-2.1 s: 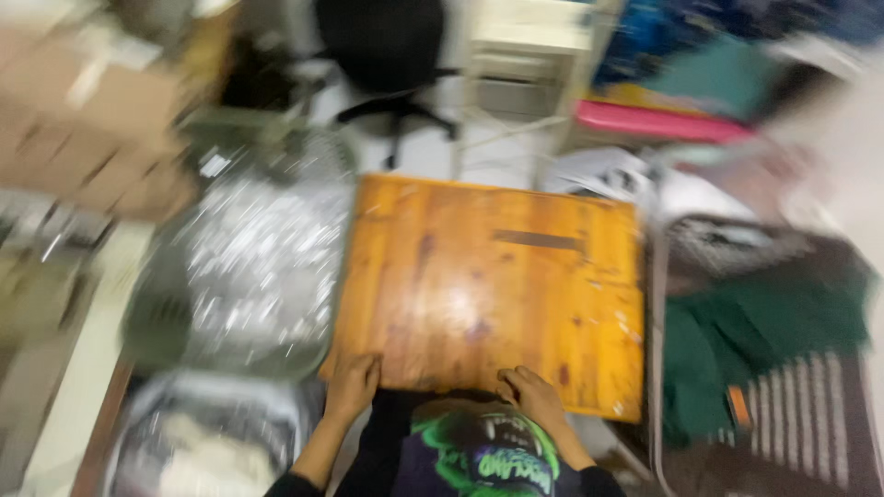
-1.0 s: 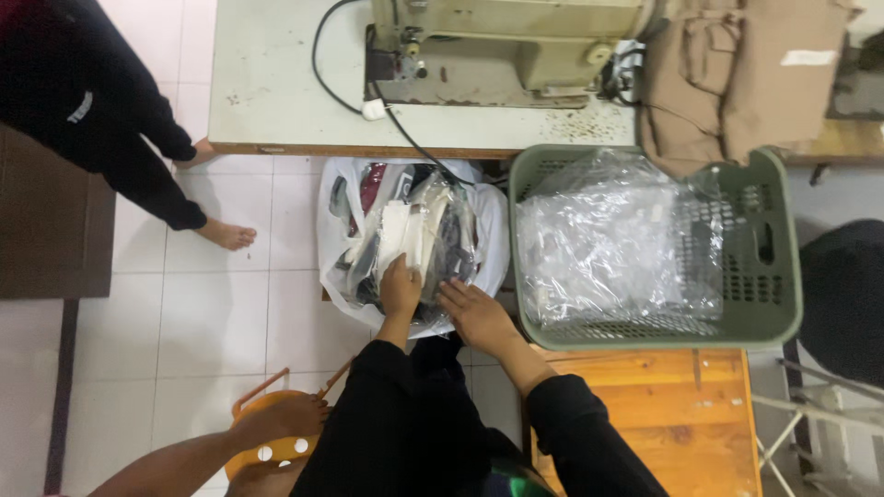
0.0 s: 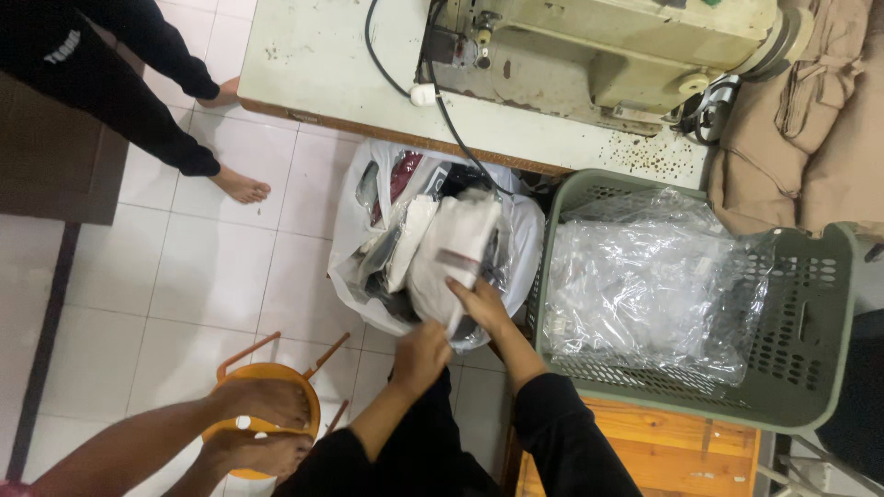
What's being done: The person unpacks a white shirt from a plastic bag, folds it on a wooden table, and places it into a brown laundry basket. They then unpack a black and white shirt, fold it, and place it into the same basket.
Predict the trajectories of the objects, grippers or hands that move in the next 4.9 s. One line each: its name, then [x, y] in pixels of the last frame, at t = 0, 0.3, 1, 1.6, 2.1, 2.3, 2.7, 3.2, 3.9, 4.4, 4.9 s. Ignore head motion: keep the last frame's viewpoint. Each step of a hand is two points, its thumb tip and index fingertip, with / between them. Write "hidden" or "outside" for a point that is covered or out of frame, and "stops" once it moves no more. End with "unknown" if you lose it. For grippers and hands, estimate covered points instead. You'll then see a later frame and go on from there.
white polo shirt with striped collar: [453, 262] [471, 298] [588, 402] outside outside outside outside outside outside outside outside
clear plastic shirt bag: [453, 262] [471, 298] [588, 402] outside outside outside outside outside outside outside outside
left hand: [446, 343]/[444, 339] [416, 343]/[418, 344] [508, 366]/[525, 360] outside outside outside outside outside/[635, 495] [566, 490]/[573, 473] outside outside
right hand: [446, 279]/[459, 278] [478, 308]/[479, 309] outside/[642, 452] outside outside outside outside outside outside outside outside

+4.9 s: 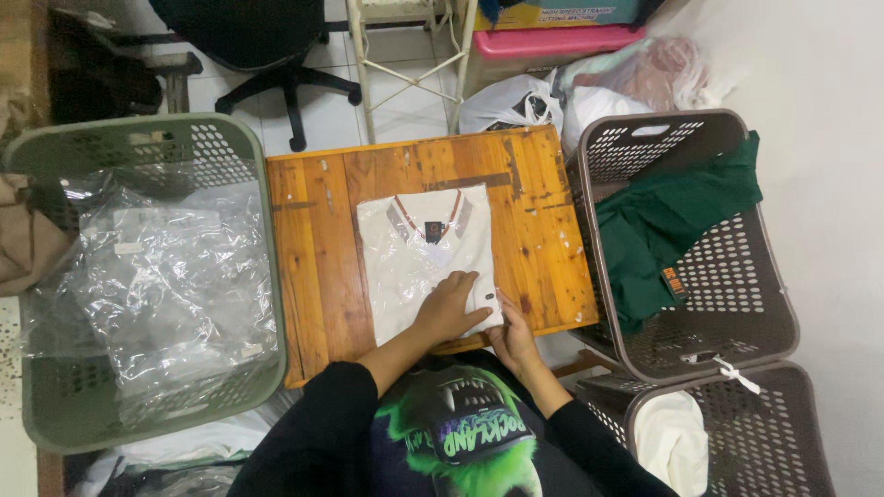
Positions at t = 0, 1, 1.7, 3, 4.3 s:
white polo shirt with striped collar: [428, 265] [424, 269] [427, 258] [403, 278] [401, 278]
clear plastic shirt bag: [428, 265] [424, 269] [427, 258] [403, 278] [401, 278]
left hand: [490, 311]/[477, 275] [475, 278]/[468, 292] [455, 254]/[467, 250] [425, 338]/[420, 292] [428, 332]/[431, 293]
right hand: [497, 302]/[491, 291] [485, 302]/[485, 306] [467, 301]/[463, 285] [454, 346]/[457, 314] [476, 253]/[477, 252]

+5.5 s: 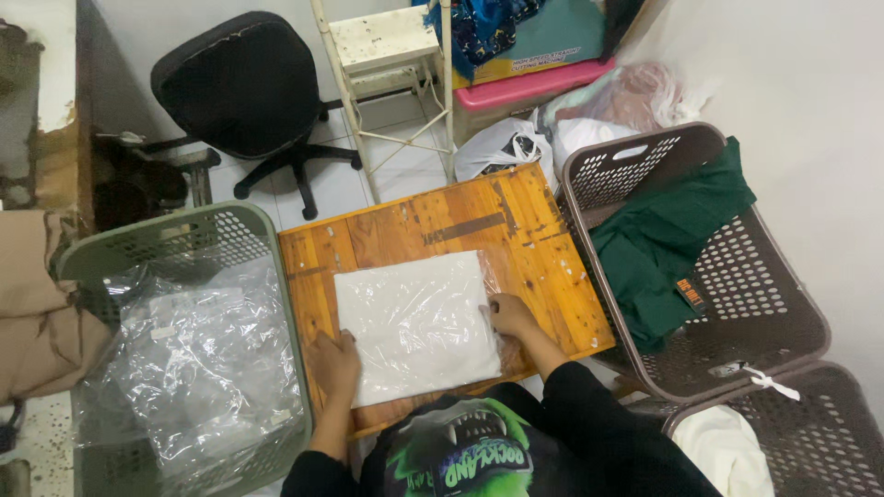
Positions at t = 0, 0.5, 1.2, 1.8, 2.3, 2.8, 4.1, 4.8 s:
white polo shirt with striped collar: [417, 326] [425, 325] [491, 202] [473, 281] [460, 276] stops
clear plastic shirt bag: [417, 326] [406, 330] [380, 336] [348, 352] [387, 322] [413, 283] [184, 396] [229, 371]
left hand: [344, 331]/[321, 332] [342, 337]/[341, 338] [304, 397]/[285, 401] [282, 375]/[269, 361] [345, 340]/[357, 314] [428, 330]/[387, 279] [178, 404]/[151, 417] [256, 405]/[246, 413]
right hand: [489, 313]/[486, 308] [471, 314]/[475, 299] [516, 271]/[493, 242] [522, 331]/[498, 317] [435, 308]/[420, 290] [432, 259]/[417, 236] [220, 401]/[220, 371] [313, 367]/[299, 363]

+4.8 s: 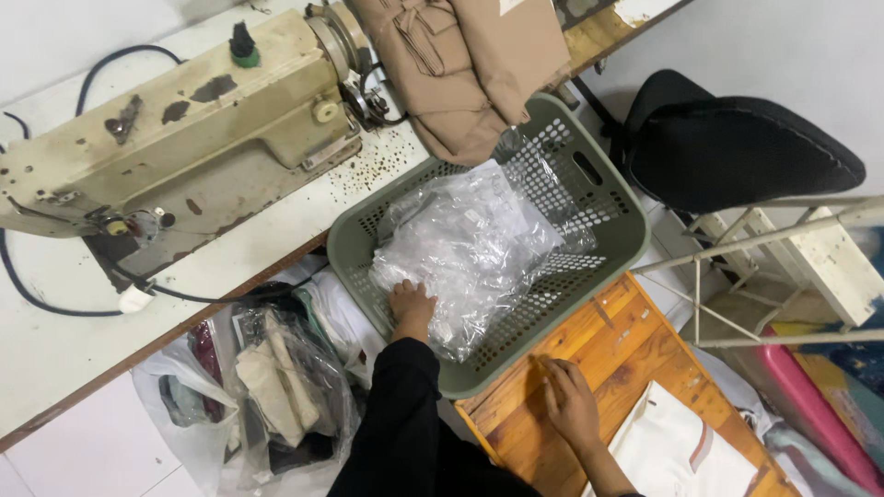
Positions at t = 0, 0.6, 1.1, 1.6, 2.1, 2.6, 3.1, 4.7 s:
white polo shirt with striped collar: [677, 449] [677, 449] [677, 449] outside outside outside outside outside
left hand: [436, 296]/[419, 284] [468, 323]/[455, 303] [556, 453]/[558, 436] outside outside [667, 489]/[671, 471] [672, 396]/[663, 387] outside
right hand: [547, 380]/[544, 362] [575, 444]/[575, 422] [593, 469]/[592, 460] outside outside outside outside outside

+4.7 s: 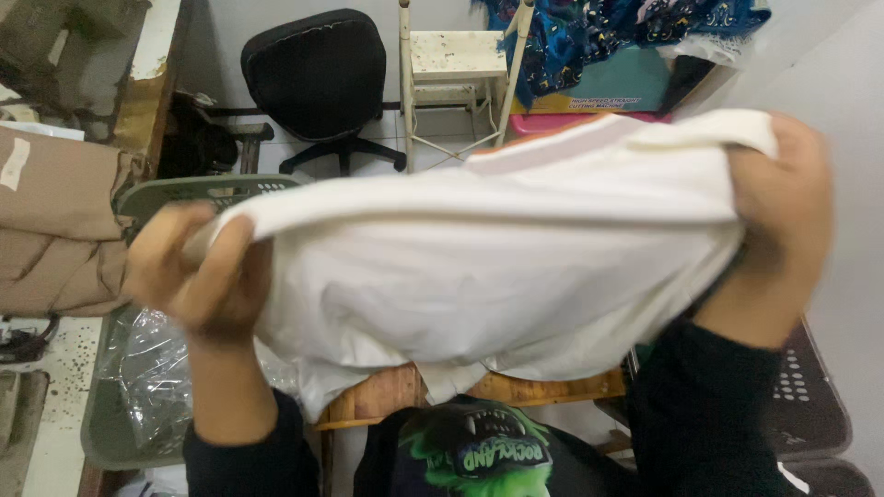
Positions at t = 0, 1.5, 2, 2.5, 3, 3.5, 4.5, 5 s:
white polo shirt with striped collar: [490, 255] [469, 296] [456, 322] [457, 323] [449, 321] [448, 337] [446, 351] [446, 346]
left hand: [257, 230]/[246, 240] [351, 346]/[362, 330] [333, 379]/[324, 378] [386, 312]/[379, 309] [400, 360]/[401, 341] [406, 342]/[398, 349] [410, 360]/[398, 332] [410, 363]/[382, 319]
right hand: [728, 160]/[710, 140] [560, 328]/[562, 325] [542, 374]/[543, 363] [539, 288]/[548, 278] [523, 335]/[542, 325] [484, 313]/[472, 288] [466, 308]/[459, 288] [455, 290]/[463, 274]

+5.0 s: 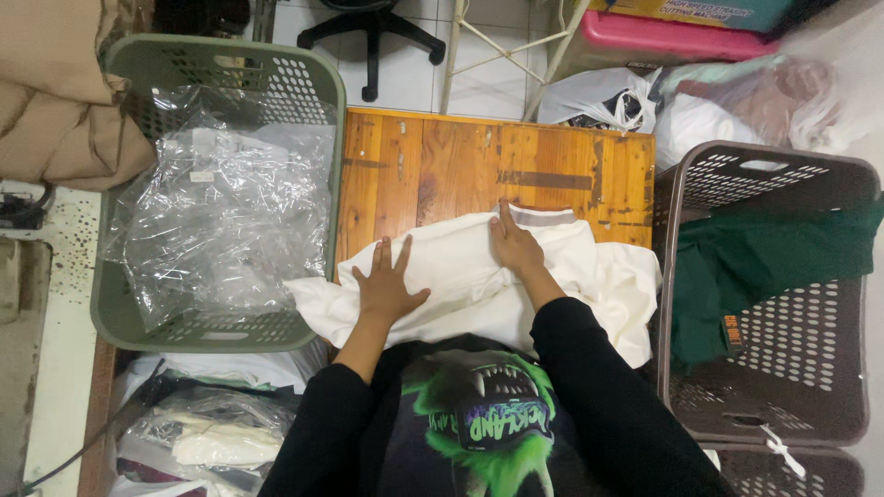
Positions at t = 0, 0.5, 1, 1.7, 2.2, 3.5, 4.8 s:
white polo shirt with striped collar: [472, 283] [470, 280] [472, 283] [474, 286] [480, 285] [463, 280] [484, 251]
left hand: [430, 292]/[404, 240] [431, 314]/[414, 263] [429, 315]/[428, 285] [435, 334]/[440, 305] [416, 301]/[420, 274] [449, 309]/[471, 280] [464, 214]/[464, 186]
right hand: [491, 222]/[502, 203] [486, 215]/[502, 197] [498, 221]/[499, 196] [496, 223]/[496, 199] [519, 236]/[537, 198] [553, 314]/[561, 286] [646, 172]/[673, 155]

